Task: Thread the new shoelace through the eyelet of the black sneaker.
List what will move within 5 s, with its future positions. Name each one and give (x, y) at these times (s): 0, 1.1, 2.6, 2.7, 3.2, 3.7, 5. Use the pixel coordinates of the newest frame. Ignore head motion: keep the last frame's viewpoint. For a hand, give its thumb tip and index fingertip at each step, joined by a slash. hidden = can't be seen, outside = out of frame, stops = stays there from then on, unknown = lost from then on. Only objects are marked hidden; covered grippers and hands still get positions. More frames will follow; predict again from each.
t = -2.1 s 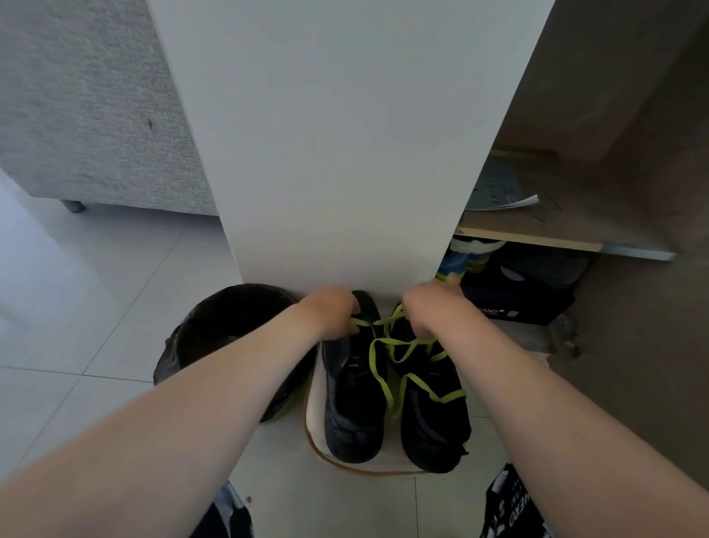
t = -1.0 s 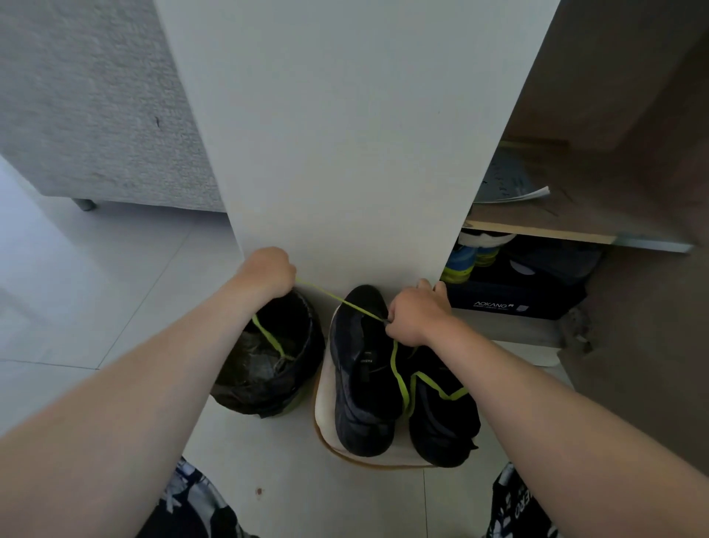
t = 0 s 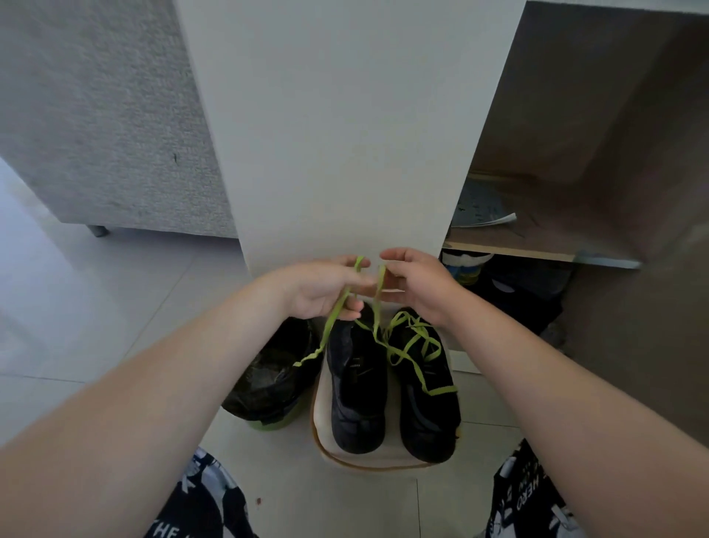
lime green shoelace: (376, 316) (347, 293) (359, 329) (358, 329) (369, 331) (369, 331) (375, 338)
left hand: (375, 282)/(376, 271) (319, 259)/(322, 254) (331, 295)/(326, 309) (349, 293)/(335, 312) (352, 345)/(345, 353) (350, 349)/(348, 346) (350, 331)/(342, 338)
right hand: (388, 268)/(379, 258) (425, 301)/(429, 306) (380, 299)/(370, 289) (352, 305)/(335, 280) (388, 290)/(381, 300) (375, 300)/(379, 301) (361, 308)/(358, 305)

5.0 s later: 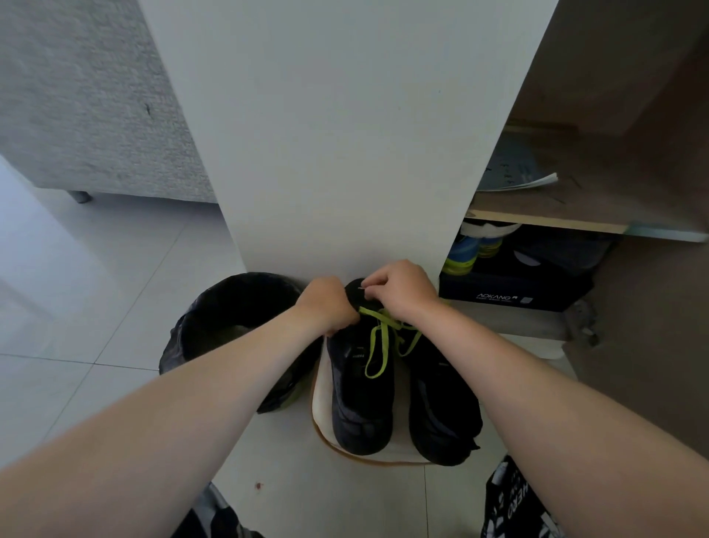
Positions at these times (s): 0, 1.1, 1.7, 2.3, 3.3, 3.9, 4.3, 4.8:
lime green shoelace: (381, 324) (376, 346) (374, 345) (372, 356) (371, 342) (366, 348) (367, 358) (359, 344)
right hand: (365, 289)/(361, 285) (365, 312)/(365, 314) (355, 317)/(358, 325) (364, 312)/(363, 311) (360, 310)/(362, 314) (357, 311)/(358, 312) (365, 305)/(358, 299) (349, 305)/(351, 308)

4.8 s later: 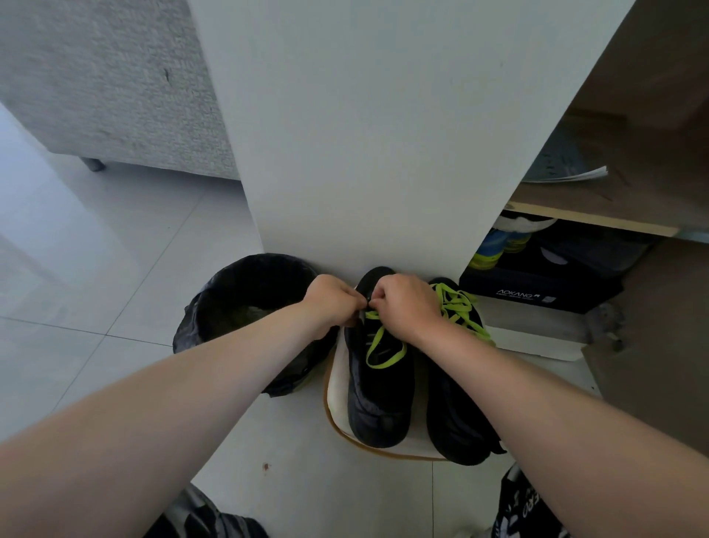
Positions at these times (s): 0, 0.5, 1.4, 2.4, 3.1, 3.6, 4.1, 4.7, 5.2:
lime green shoelace: (379, 335) (383, 337) (378, 334) (380, 304) (354, 294) (367, 300) (351, 296) (366, 301) (390, 303)
left hand: (363, 301)/(364, 305) (361, 312)/(369, 306) (355, 299)/(358, 299) (289, 248)/(301, 248) (280, 206)/(286, 213) (333, 271)/(319, 282) (321, 261)/(309, 263) (328, 305)/(327, 288) (341, 291)/(328, 299)
right hand: (371, 294)/(372, 298) (375, 295)/(382, 299) (364, 296)/(367, 299) (377, 339)/(378, 285) (378, 337)/(378, 286) (370, 333)/(363, 288) (378, 343)/(369, 284) (396, 295)/(395, 295) (429, 242)/(429, 259)

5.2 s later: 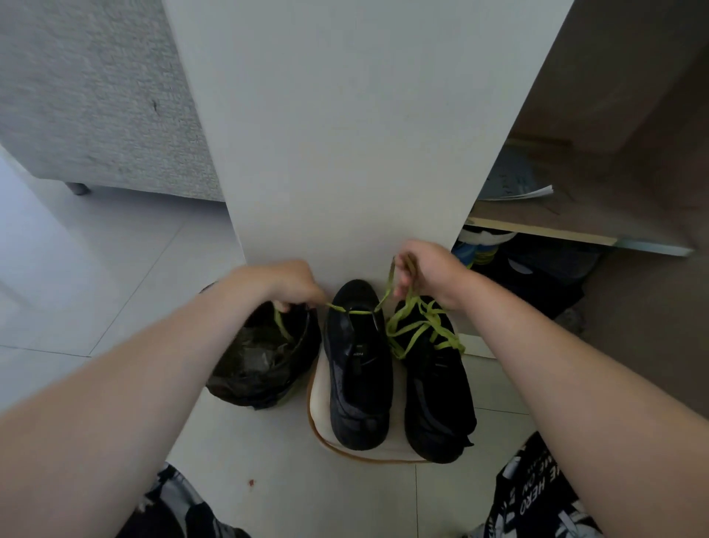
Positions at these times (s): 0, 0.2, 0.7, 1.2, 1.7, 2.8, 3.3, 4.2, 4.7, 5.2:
lime green shoelace: (366, 312) (367, 313) (362, 255) (344, 257) (369, 193) (359, 318) (355, 314) (348, 312) (311, 305) (338, 309)
left hand: (320, 302)/(308, 310) (309, 268)/(295, 271) (362, 214)/(383, 196) (352, 153)/(352, 150) (350, 71)/outside (304, 327)/(288, 350) (342, 309)/(331, 315) (337, 307)/(330, 318) (338, 287)/(341, 287) (341, 265)/(346, 269)
right hand: (399, 255)/(399, 270) (398, 230)/(376, 238) (376, 199)/(368, 216) (473, 160)/(449, 144) (449, 66)/(444, 35) (417, 305)/(417, 315) (361, 322)/(358, 291) (373, 318)/(354, 297) (335, 282)/(329, 308) (326, 294)/(317, 292)

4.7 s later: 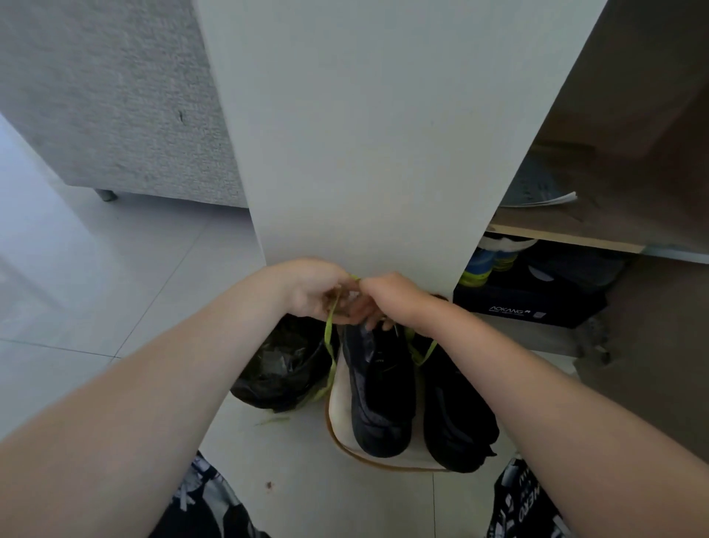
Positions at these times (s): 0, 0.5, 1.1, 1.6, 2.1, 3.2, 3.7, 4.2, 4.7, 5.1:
lime green shoelace: (332, 311) (359, 314) (353, 315) (330, 317) (336, 317) (357, 316) (362, 318) stops
left hand: (359, 293)/(362, 293) (362, 271)/(366, 276) (373, 264)/(383, 264) (312, 285)/(304, 293) (366, 281)/(357, 294) (349, 322)/(349, 333) (350, 316)/(349, 323) (355, 311)/(357, 317) (356, 316)/(354, 327) (359, 322)/(357, 332)
right hand: (356, 287)/(349, 314) (348, 299)/(338, 298) (367, 272)/(371, 292) (389, 276)/(376, 291) (367, 282)/(371, 287) (368, 326)/(374, 330) (368, 326)/(375, 328) (375, 324)/(374, 328) (369, 328)/(365, 322) (368, 331)/(363, 327)

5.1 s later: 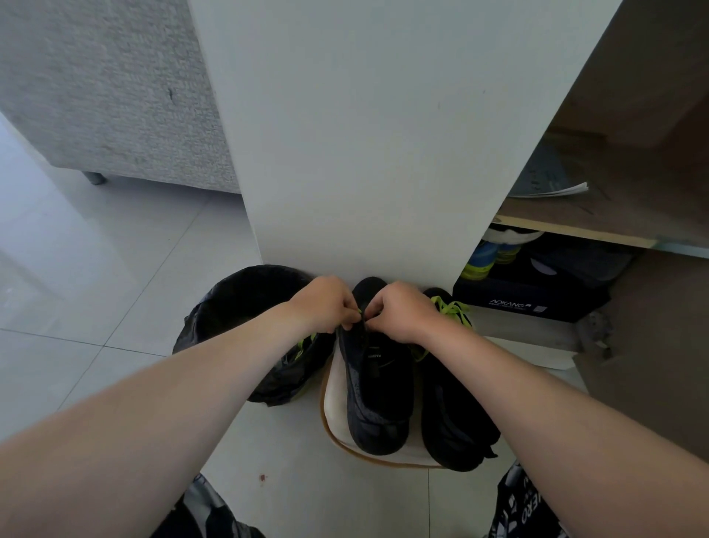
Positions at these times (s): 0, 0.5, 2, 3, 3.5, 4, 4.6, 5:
lime green shoelace: (361, 314) (362, 313) (379, 310) (405, 315) (407, 289) (416, 307) (387, 246) (355, 291)
left hand: (357, 316)/(354, 326) (356, 319)/(356, 322) (355, 331)/(346, 346) (357, 331)/(346, 345) (358, 332)/(348, 345) (364, 331)/(355, 343) (373, 245)/(386, 251) (302, 255)/(312, 252)
right hand: (366, 325)/(361, 321) (368, 319)/(366, 320) (400, 270)/(401, 268) (411, 271)/(421, 270) (468, 241)/(463, 250) (448, 224)/(441, 251) (430, 219)/(424, 253) (420, 277)/(426, 280)

